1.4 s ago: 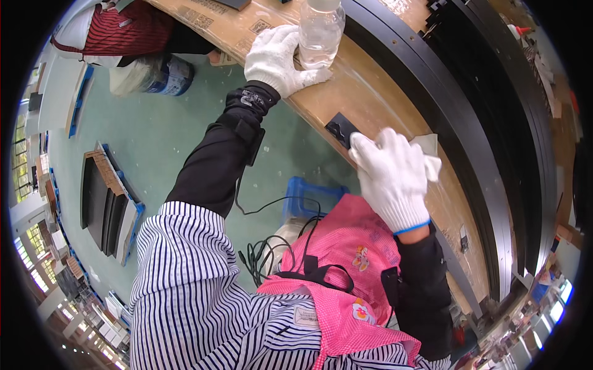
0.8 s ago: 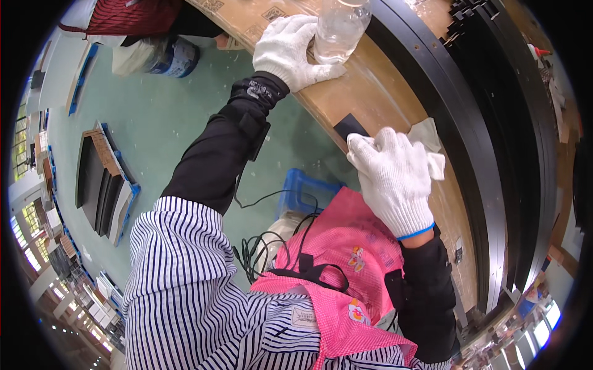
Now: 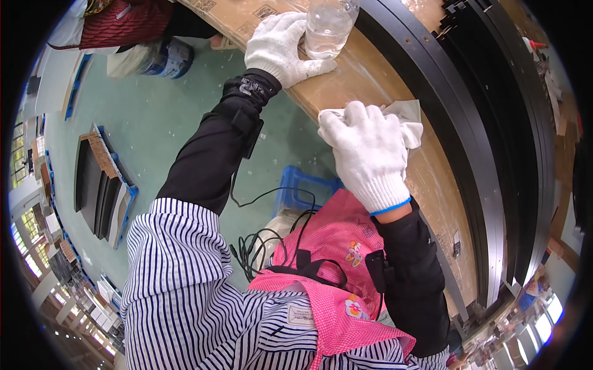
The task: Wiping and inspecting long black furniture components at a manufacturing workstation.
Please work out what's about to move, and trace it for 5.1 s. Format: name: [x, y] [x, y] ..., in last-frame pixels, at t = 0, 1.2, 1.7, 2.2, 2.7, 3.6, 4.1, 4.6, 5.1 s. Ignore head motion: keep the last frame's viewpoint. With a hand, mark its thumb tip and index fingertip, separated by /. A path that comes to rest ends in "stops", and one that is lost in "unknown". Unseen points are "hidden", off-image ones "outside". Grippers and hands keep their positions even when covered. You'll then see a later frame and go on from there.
white wiping cloth: [406, 122] [421, 173] [330, 130] [420, 222] [422, 239] [417, 235] [404, 208] [402, 208] [383, 178]
left hand: [329, 65]/[310, 27] [321, 60]/[300, 26] [306, 49]/[293, 23] [305, 46]/[286, 16] [294, 44]/[275, 16] [293, 45]/[276, 19] [303, 48]/[284, 24] [302, 49]/[284, 25] [308, 51]/[293, 25]
right hand: [331, 136]/[336, 127] [370, 169]/[372, 155] [324, 148]/[327, 139] [408, 229]/[414, 225] [415, 248]/[417, 242] [416, 248]/[416, 242] [399, 221]/[401, 217] [398, 224]/[402, 217] [376, 199]/[377, 187]

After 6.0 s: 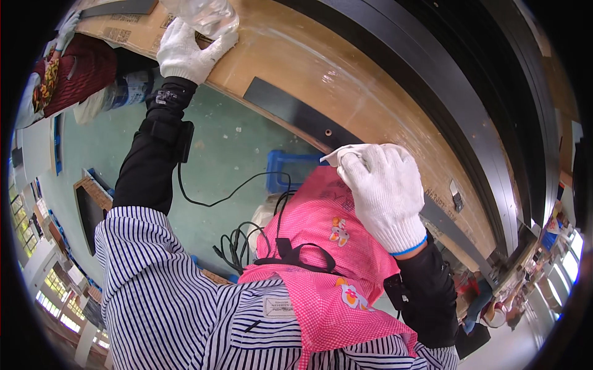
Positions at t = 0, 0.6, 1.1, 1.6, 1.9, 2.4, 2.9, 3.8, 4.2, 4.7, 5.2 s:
white wiping cloth: [352, 153] [311, 120] [318, 136] [402, 156] [436, 204] [438, 231] [440, 232] [449, 222] [455, 218] [456, 206] [459, 210]
left hand: [234, 36]/[205, 18] [238, 32]/[217, 13] [236, 37]/[212, 16] [227, 35]/[203, 19] [224, 33]/[198, 19] [200, 27]/[174, 10] [356, 148]/[378, 137] [347, 151]/[380, 115] [350, 153]/[380, 116] [353, 156]/[379, 116] unknown
right hand: [346, 171]/[349, 160] [313, 137]/[309, 130] [322, 154]/[323, 146] [350, 146]/[351, 137] [398, 177]/[400, 167] [445, 224]/[443, 224] [411, 195]/[412, 192] [408, 200]/[411, 197] [406, 201]/[410, 196] [409, 213]/[412, 203] [412, 219]/[417, 213]

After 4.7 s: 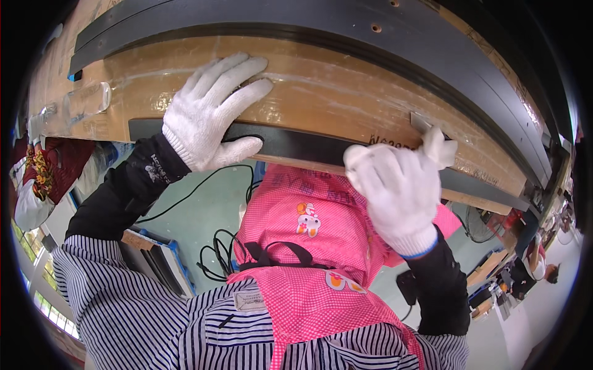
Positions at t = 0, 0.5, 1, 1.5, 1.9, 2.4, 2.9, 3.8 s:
white wiping cloth: [435, 151] [440, 157] [435, 151] [419, 196] [474, 193] [463, 175] [413, 162] [486, 168]
long black furniture strip: [343, 153] [345, 153] [348, 153] [375, 163] [398, 167] [392, 155] [412, 138] [411, 153]
right hand: [366, 179]/[363, 165] [370, 187]/[371, 178] [358, 174]/[355, 164] [348, 175]/[351, 168] [492, 192]/[491, 196] [482, 178]/[481, 180] [400, 153]/[402, 148] [490, 188]/[490, 188]

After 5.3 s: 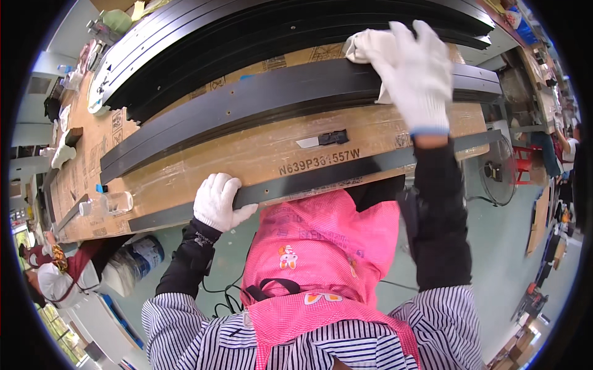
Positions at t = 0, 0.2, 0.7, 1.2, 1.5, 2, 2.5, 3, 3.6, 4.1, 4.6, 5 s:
white wiping cloth: [368, 52] [402, 77] stops
blade with black taped handle: [323, 140] [318, 142] [365, 142] [477, 147] [476, 149] [474, 149] [472, 148] [426, 155] [407, 163] [382, 171] [429, 150] [415, 157]
left hand: [253, 204]/[239, 185] [254, 204]/[241, 184] [240, 202]/[230, 184] [229, 204]/[221, 188] [228, 205]/[217, 188] [228, 205]/[217, 188] [236, 204]/[223, 186] [238, 203]/[228, 183] [240, 204]/[229, 183] stops
right hand: [379, 50]/[394, 36] [338, 139]/[341, 133] [381, 157]/[386, 149] [480, 155]/[478, 150] [476, 153]/[477, 144] [474, 153]/[473, 145] [470, 152]/[469, 143] [423, 162]/[423, 151] [404, 170]/[407, 158] [387, 180]/[385, 169] [428, 157]/[428, 148] [407, 169]/[407, 159]

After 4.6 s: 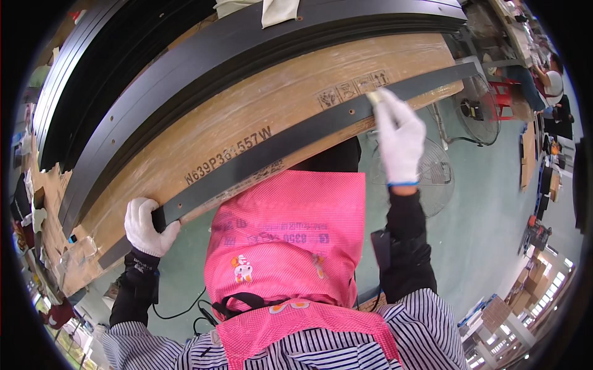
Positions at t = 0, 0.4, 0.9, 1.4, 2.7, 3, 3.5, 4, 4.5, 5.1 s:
blade with black taped handle: [374, 99] [353, 114] [244, 250] [362, 153] [273, 156] [372, 87] [315, 113] [292, 137] [303, 130] [303, 136]
long black furniture strip: [259, 156] [267, 152] [271, 148] [253, 136] [239, 150] [245, 147] [246, 149] [250, 150] stops
left hand: [174, 221]/[154, 206] [176, 220]/[158, 205] [188, 220]/[165, 199] [159, 215]/[151, 205] [166, 219]/[145, 193] stops
right hand: [375, 108]/[374, 97] [345, 132]/[343, 119] [244, 250]/[234, 243] [364, 157]/[361, 142] [280, 170]/[276, 164] [359, 94]/[357, 88] [312, 121]/[311, 112] [301, 138]/[300, 123] [309, 137]/[308, 122] [310, 142]/[309, 127]

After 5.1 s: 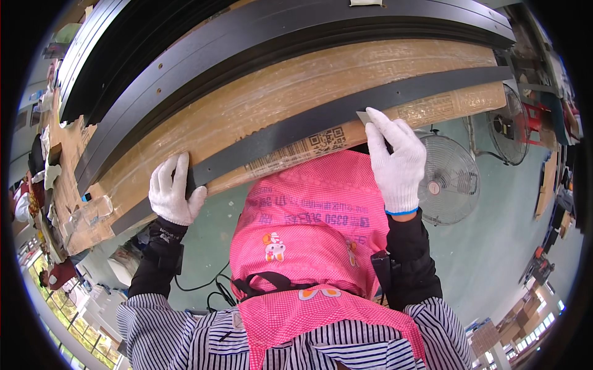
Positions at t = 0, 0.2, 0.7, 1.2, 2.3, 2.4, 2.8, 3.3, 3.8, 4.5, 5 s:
blade with black taped handle: [365, 118] [362, 120] [322, 122] [302, 144] [314, 142] [320, 128] [301, 127] [327, 110] [494, 69] [491, 68] [262, 138]
long black furniture strip: [304, 125] [302, 126] [299, 128] [302, 127] [304, 129] [303, 130] [299, 132] [311, 126] [322, 129] [305, 138] [311, 119]
left hand: [201, 187]/[184, 153] [201, 187]/[184, 154] [204, 187]/[185, 153] [208, 185]/[188, 153] [211, 186]/[191, 152] [211, 186]/[191, 152] [209, 188]/[191, 153] [199, 190]/[185, 159] [193, 196]/[174, 166] [188, 197]/[169, 168] [202, 184]/[185, 156]
right hand: [370, 126]/[372, 111] [370, 125]/[371, 108] [320, 135]/[317, 120] [312, 149]/[310, 133] [323, 146]/[320, 129] [324, 138]/[323, 121] [305, 137]/[298, 122] [335, 118]/[336, 103] [497, 72]/[499, 70] [493, 72]/[494, 67] [270, 152]/[269, 149]

